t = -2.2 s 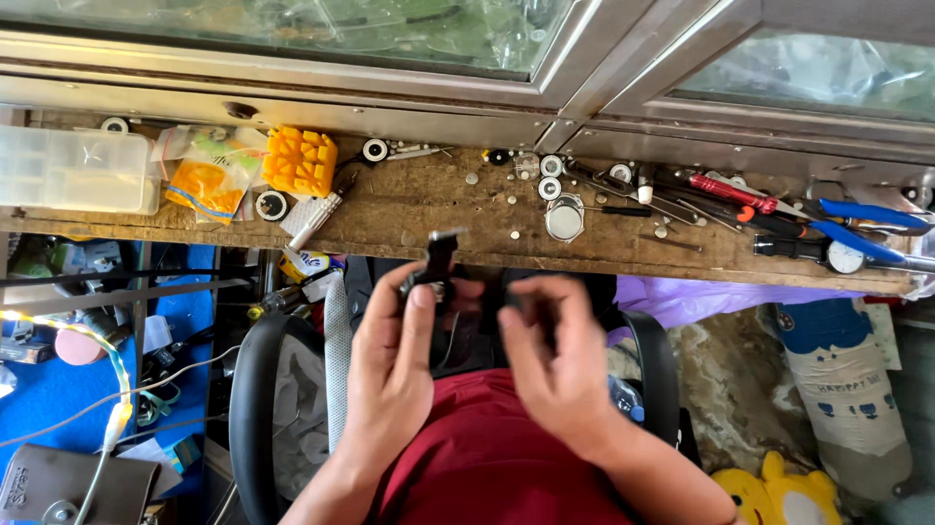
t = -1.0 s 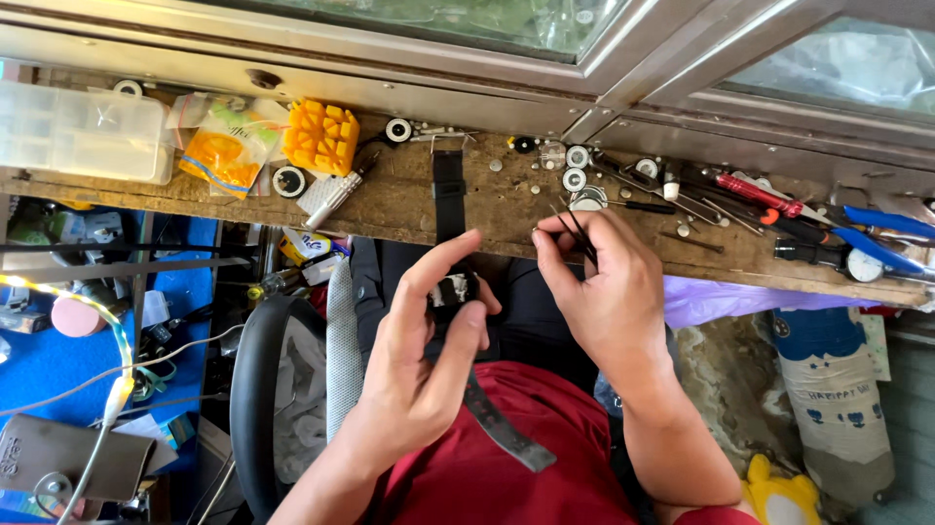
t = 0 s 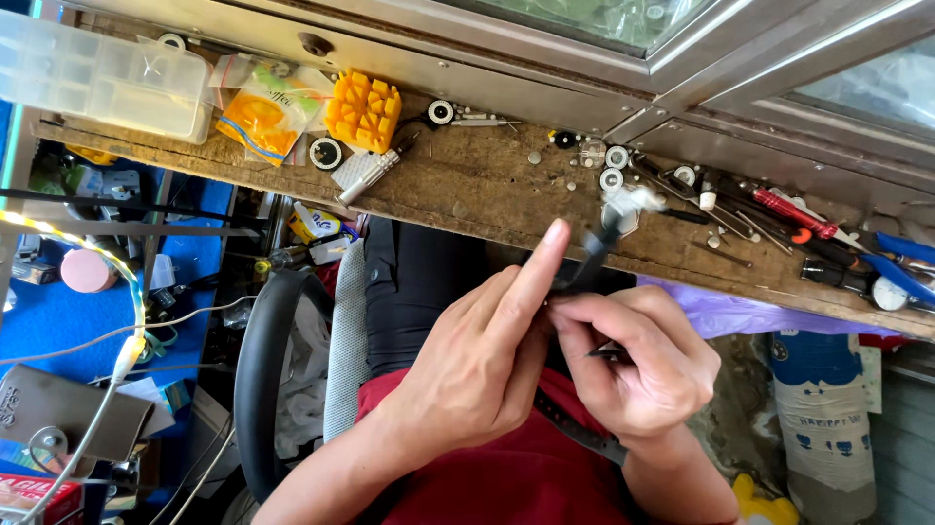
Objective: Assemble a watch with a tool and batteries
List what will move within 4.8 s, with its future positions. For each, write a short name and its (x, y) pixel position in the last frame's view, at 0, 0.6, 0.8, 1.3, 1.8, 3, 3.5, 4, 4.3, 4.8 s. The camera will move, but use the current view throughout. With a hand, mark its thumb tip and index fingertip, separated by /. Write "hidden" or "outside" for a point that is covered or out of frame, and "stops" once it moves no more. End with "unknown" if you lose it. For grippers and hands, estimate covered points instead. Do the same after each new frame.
black wristwatch: (557, 292) (549, 303) (552, 304) (552, 307) (558, 303) (569, 299) (564, 296) (567, 286) (566, 275) (560, 255)
black tweezers: (609, 351) (609, 355) (617, 355) (617, 354) (622, 351) (633, 362) (636, 349) (641, 332) (641, 326) (605, 280)
left hand: (542, 322)/(556, 237) (551, 322)/(559, 260) (556, 323)/(572, 264) (548, 325)/(579, 268) (557, 322)/(587, 266) (562, 316)/(594, 271) (565, 313)/(596, 262) (566, 302)/(594, 249) (561, 291)/(592, 238) (557, 268)/(572, 212)
right hand: (569, 307)/(568, 307) (573, 309)/(572, 310) (579, 310)/(576, 310) (586, 308)/(576, 308) (592, 304)/(584, 306) (584, 305)/(592, 312) (587, 298)/(586, 300) (595, 302)/(588, 290) (624, 335)/(618, 299) (614, 300)/(612, 269)

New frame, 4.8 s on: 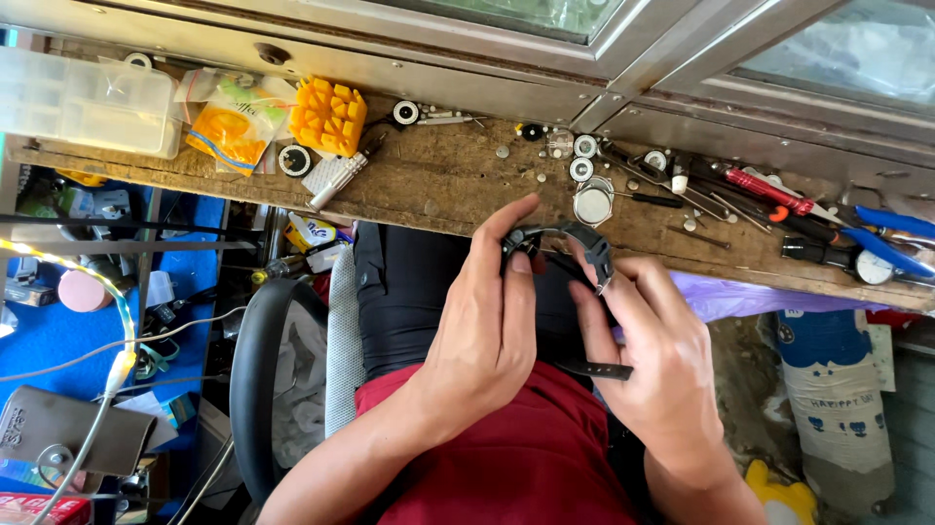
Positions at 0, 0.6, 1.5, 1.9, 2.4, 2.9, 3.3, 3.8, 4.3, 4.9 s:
black wristwatch: (522, 246) (522, 247) (523, 245) (520, 225) (541, 164) (511, 151) (474, 139) (449, 186) (456, 215) (496, 237)
black tweezers: (573, 270) (572, 260) (570, 260) (566, 243) (587, 180) (574, 176) (587, 208) (540, 209) (550, 220) (568, 261)
left hand: (518, 260)/(531, 204) (522, 261)/(535, 207) (523, 259)/(541, 211) (520, 233)/(542, 206) (535, 184)/(524, 119) (504, 182)/(505, 113) (476, 163)/(474, 116) (437, 188)/(451, 159) (457, 233)/(474, 170) (501, 272)/(484, 174)
right hand: (583, 289)/(579, 258) (589, 276)/(580, 238) (591, 272)/(577, 255) (587, 265)/(581, 248) (579, 194)/(552, 168) (569, 194)/(552, 174) (565, 205)/(571, 195) (524, 205)/(526, 189) (522, 230)/(529, 201) (524, 234)/(527, 231)

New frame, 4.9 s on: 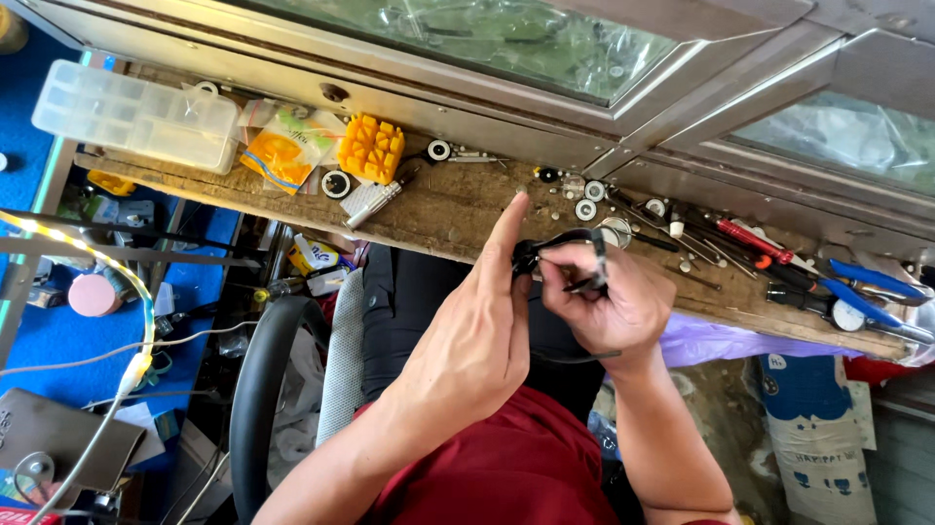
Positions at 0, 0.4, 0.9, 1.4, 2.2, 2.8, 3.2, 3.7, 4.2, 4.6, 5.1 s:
black wristwatch: (526, 258) (546, 264) (557, 268) (556, 280) (573, 288) (578, 285) (576, 278) (579, 267) (561, 209) (504, 167) (447, 204)
black tweezers: (584, 286) (591, 307) (592, 314) (597, 317) (616, 319) (624, 319) (624, 308) (632, 299) (604, 196) (623, 224) (617, 223)
left hand: (529, 289)/(520, 203) (536, 305)/(541, 214) (545, 301)/(564, 223) (561, 284)/(589, 248) (577, 299)/(600, 247) (577, 301)/(602, 240) (577, 294)/(595, 226) (582, 283)/(594, 211) (567, 216)/(567, 154) (505, 183)/(513, 148) (438, 203)/(436, 180)
right hand: (546, 259)/(548, 257) (556, 276)/(560, 268) (566, 281)/(570, 274) (570, 289)/(578, 282) (587, 292)/(590, 291) (590, 287)/(591, 288) (592, 277)/(589, 282) (587, 268)/(591, 265) (565, 213)/(561, 205) (591, 220)/(585, 211) (594, 220)/(591, 209)

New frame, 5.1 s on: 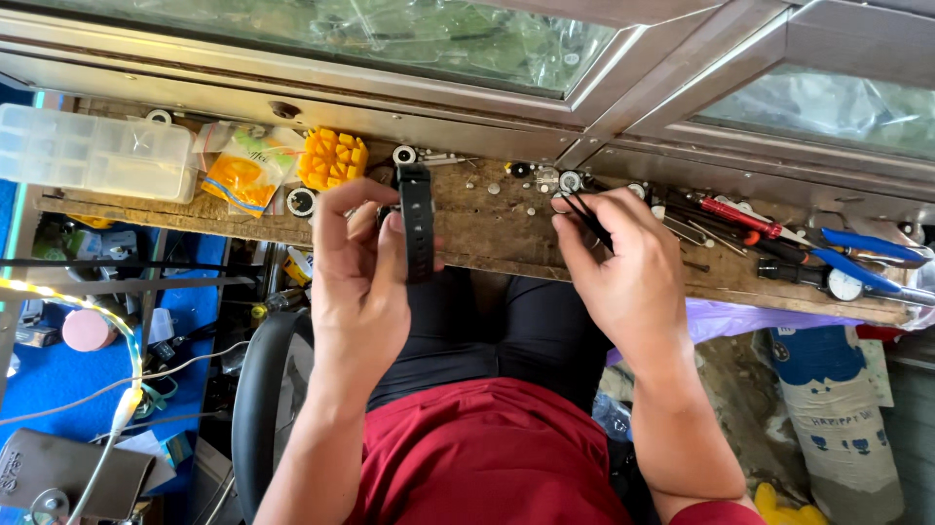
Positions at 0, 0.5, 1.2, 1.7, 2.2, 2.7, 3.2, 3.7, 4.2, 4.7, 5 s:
black wristwatch: (405, 219) (390, 240) (392, 261) (464, 257) (466, 260) (485, 259) (504, 268) (513, 266) (513, 258) (514, 251) (536, 265)
black tweezers: (587, 219) (490, 194) (515, 223) (526, 271) (538, 282) (563, 286) (582, 292) (590, 294) (594, 279) (586, 281) (603, 255)
left hand: (394, 219)/(390, 195) (420, 266)/(376, 186) (409, 255)/(394, 240) (463, 274)/(470, 226) (457, 280)/(455, 201) (472, 285)/(453, 282) (498, 296)/(496, 265) (508, 295)/(510, 254) (510, 289)/(509, 268) (512, 288)/(523, 265) (516, 280)/(532, 251)
right hand: (563, 217)/(559, 206) (476, 196)/(479, 177) (468, 210)/(476, 217) (479, 258)/(487, 252) (498, 255)/(500, 246) (517, 259)/(520, 248) (542, 257)/(539, 252) (547, 259)/(546, 256) (550, 248)/(541, 252) (545, 248)/(534, 249) (555, 236)/(552, 237)

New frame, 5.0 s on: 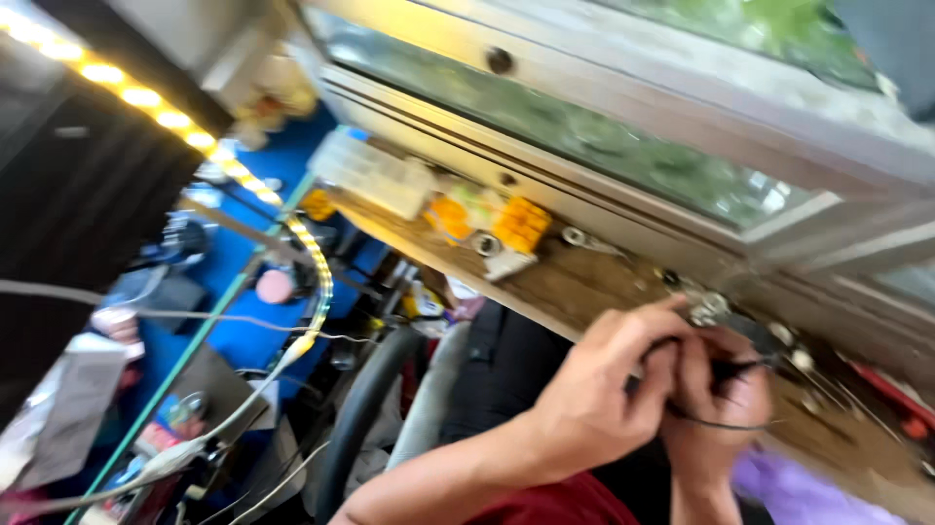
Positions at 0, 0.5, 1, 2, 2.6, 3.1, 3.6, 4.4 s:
black wristwatch: (672, 350) (673, 335) (693, 330) (698, 327) (699, 327) (689, 319) (706, 334) (713, 347)
black tweezers: (735, 367) (735, 362) (729, 368) (748, 362) (765, 376) (766, 399) (801, 459) (801, 431)
left hand: (663, 349)/(685, 329) (670, 342)/(701, 319) (692, 342)/(721, 319) (696, 337)/(730, 320) (716, 344)/(737, 333) (689, 338)/(706, 334) (696, 354)/(713, 346) (701, 370)/(717, 360)
right hand: (689, 335)/(685, 336) (700, 321)/(678, 329) (713, 331)/(698, 332) (716, 332)/(705, 332) (715, 348)/(700, 335) (752, 403)/(740, 370) (773, 444)/(764, 412) (742, 405)/(734, 390)

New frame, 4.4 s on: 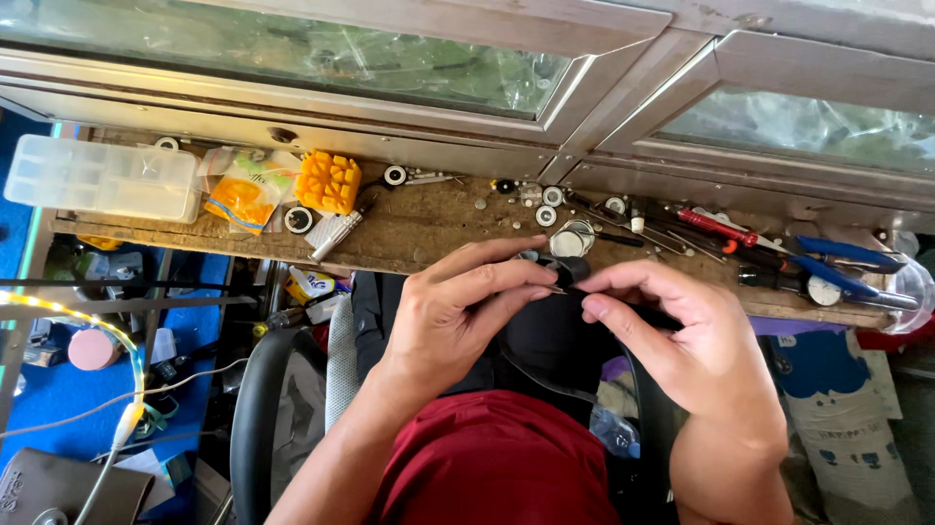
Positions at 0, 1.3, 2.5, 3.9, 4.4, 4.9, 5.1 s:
black wristwatch: (544, 264) (548, 266) (544, 278) (547, 277) (539, 271) (523, 267) (523, 260)
black tweezers: (643, 312) (629, 296) (625, 295) (645, 292) (637, 291) (626, 290) (609, 277)
left hand: (540, 291)/(550, 277) (545, 294)/(549, 273) (551, 283)/(551, 260) (558, 282)/(550, 263) (549, 275)/(546, 259) (525, 268)/(537, 245) (517, 262)/(536, 230)
right hand: (591, 306)/(582, 294) (590, 290)/(590, 286) (587, 282)/(595, 280) (593, 281)/(604, 278) (591, 276)/(596, 276) (584, 273)/(583, 269) (575, 270)/(572, 263)

